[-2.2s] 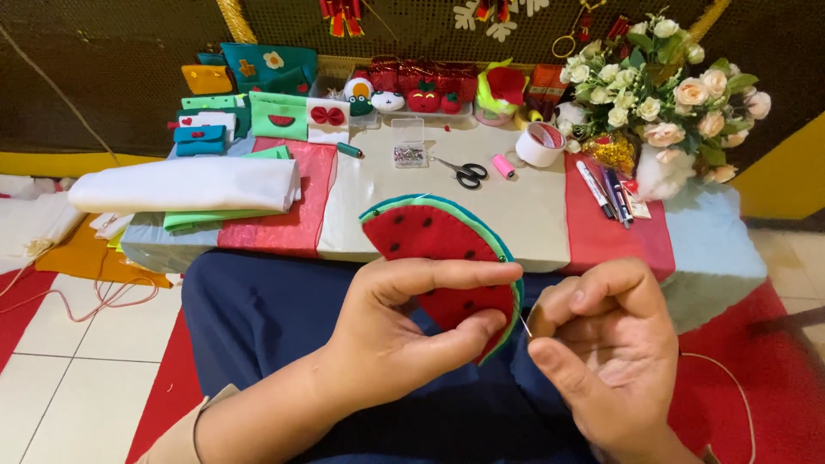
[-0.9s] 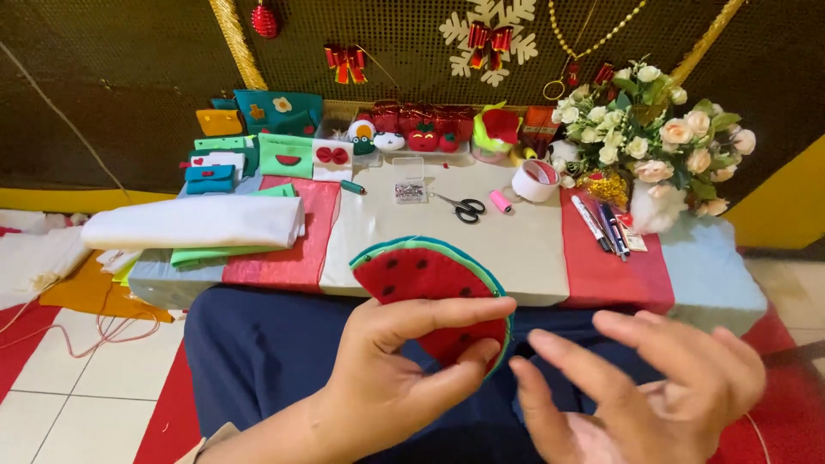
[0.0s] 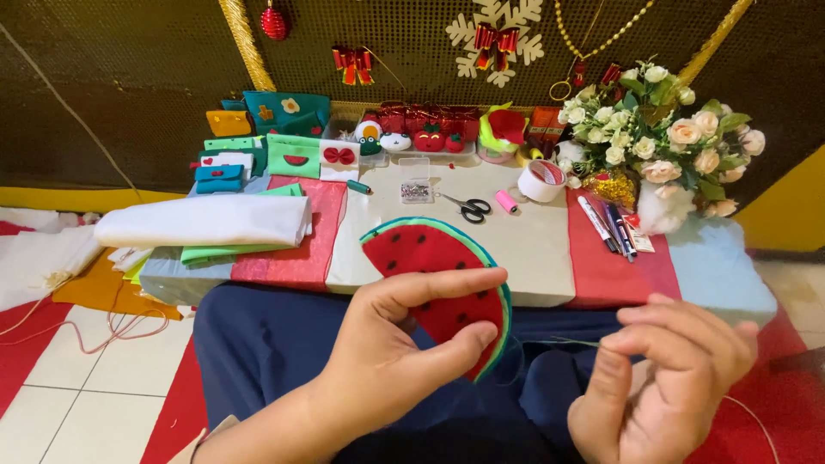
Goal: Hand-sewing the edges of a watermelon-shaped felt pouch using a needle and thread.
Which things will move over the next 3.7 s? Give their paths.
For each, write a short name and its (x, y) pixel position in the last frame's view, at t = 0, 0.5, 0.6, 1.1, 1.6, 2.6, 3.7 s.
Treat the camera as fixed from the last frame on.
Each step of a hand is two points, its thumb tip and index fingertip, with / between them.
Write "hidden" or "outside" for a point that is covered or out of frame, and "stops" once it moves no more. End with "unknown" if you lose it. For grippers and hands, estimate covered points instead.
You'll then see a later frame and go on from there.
watermelon-shaped felt pouch: (445, 284) (464, 309) (462, 309) (456, 311) (457, 311) (471, 320) (464, 315)
left hand: (482, 339)/(500, 282) (487, 368)/(504, 307) (488, 369)/(505, 308) (484, 372)/(505, 315) (488, 377)/(509, 317) (495, 384)/(518, 325) (494, 379)/(515, 323)
right hand: (605, 343)/(615, 343) (535, 324)/(511, 324) (534, 324)/(513, 327) (524, 334)/(470, 306) (526, 335)/(476, 315) (522, 347)/(476, 321) (531, 344)/(481, 323)

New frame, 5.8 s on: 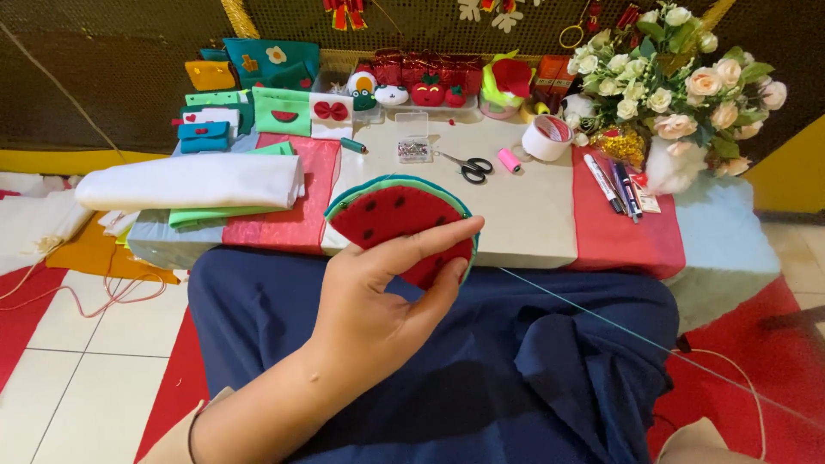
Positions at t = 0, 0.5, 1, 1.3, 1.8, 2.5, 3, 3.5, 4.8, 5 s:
watermelon-shaped felt pouch: (415, 235) (426, 242) (429, 258) (428, 259) (422, 266) (437, 263) (452, 279) (464, 291) (458, 287) (436, 253)
left hand: (456, 274)/(478, 224) (471, 298)/(482, 234) (476, 322)/(486, 258) (473, 326)/(487, 261) (483, 323)/(498, 290) (476, 327)/(490, 271) (479, 339)/(497, 271) (478, 349)/(503, 278) (478, 346)/(501, 279) (472, 308)/(496, 243)

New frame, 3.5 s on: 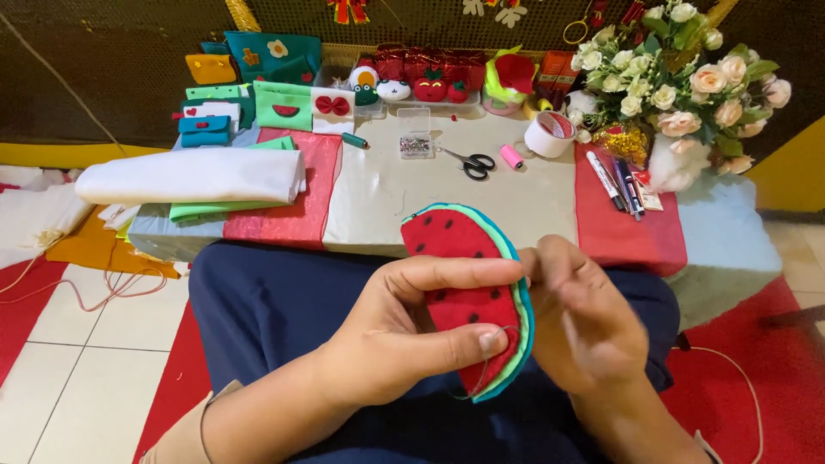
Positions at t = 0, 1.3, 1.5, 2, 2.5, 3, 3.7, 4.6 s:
watermelon-shaped felt pouch: (473, 290) (468, 286) (445, 252) (464, 270) (532, 219) (531, 261) (487, 294) (506, 297)
left hand: (488, 349)/(513, 278) (487, 346)/(512, 278) (482, 307)/(507, 242) (464, 324)/(450, 166) (473, 301)/(478, 263) (466, 302)/(482, 261) (467, 312)/(468, 264) (516, 352)/(473, 319)
right hand: (572, 288)/(562, 285) (763, 212)/(772, 206) (718, 213)/(726, 200) (539, 277)/(511, 263) (566, 247)/(560, 265) (567, 266)/(537, 266) (512, 287)/(486, 284) (529, 288)/(512, 292)

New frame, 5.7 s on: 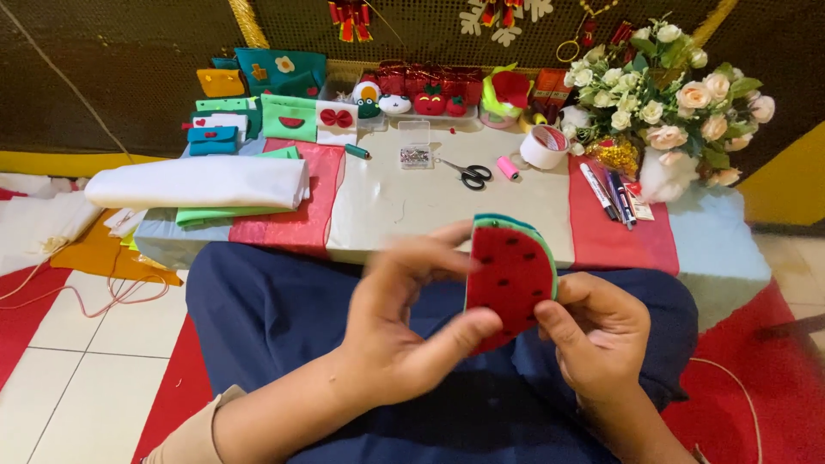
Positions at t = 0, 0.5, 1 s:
watermelon-shaped felt pouch: (509, 281) (491, 293) (486, 275)
left hand: (487, 324)/(453, 262) (460, 279)/(408, 258) (480, 309)/(500, 254)
right hand: (542, 311)/(547, 298) (519, 326)/(528, 319) (536, 305)/(529, 301)

